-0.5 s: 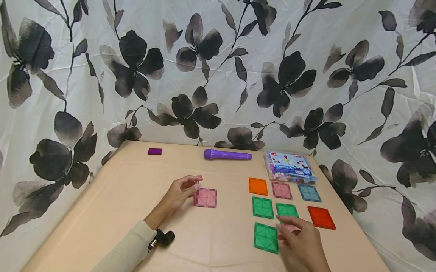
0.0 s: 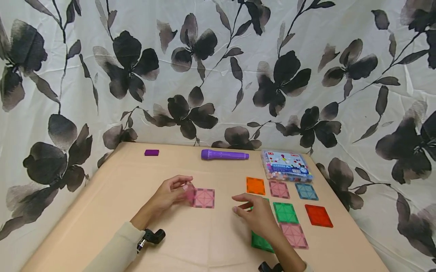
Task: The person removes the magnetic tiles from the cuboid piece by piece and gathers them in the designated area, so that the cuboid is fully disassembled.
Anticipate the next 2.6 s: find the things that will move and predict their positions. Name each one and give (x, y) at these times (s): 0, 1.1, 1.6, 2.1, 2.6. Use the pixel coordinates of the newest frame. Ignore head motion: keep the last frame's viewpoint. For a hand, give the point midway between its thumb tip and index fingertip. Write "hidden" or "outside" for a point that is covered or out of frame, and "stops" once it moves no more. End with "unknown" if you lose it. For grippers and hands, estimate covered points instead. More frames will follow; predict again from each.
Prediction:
pink square magnetic tile: (189, 193) (188, 198) (200, 201) (223, 219) (232, 231)
pink square magnetic tile: (204, 198) (207, 199) (230, 201) (275, 214) (315, 230)
left hand: (188, 185) (189, 203) (201, 205) (225, 225) (234, 236)
right hand: (232, 205) (205, 204) (228, 206) (275, 220) (313, 237)

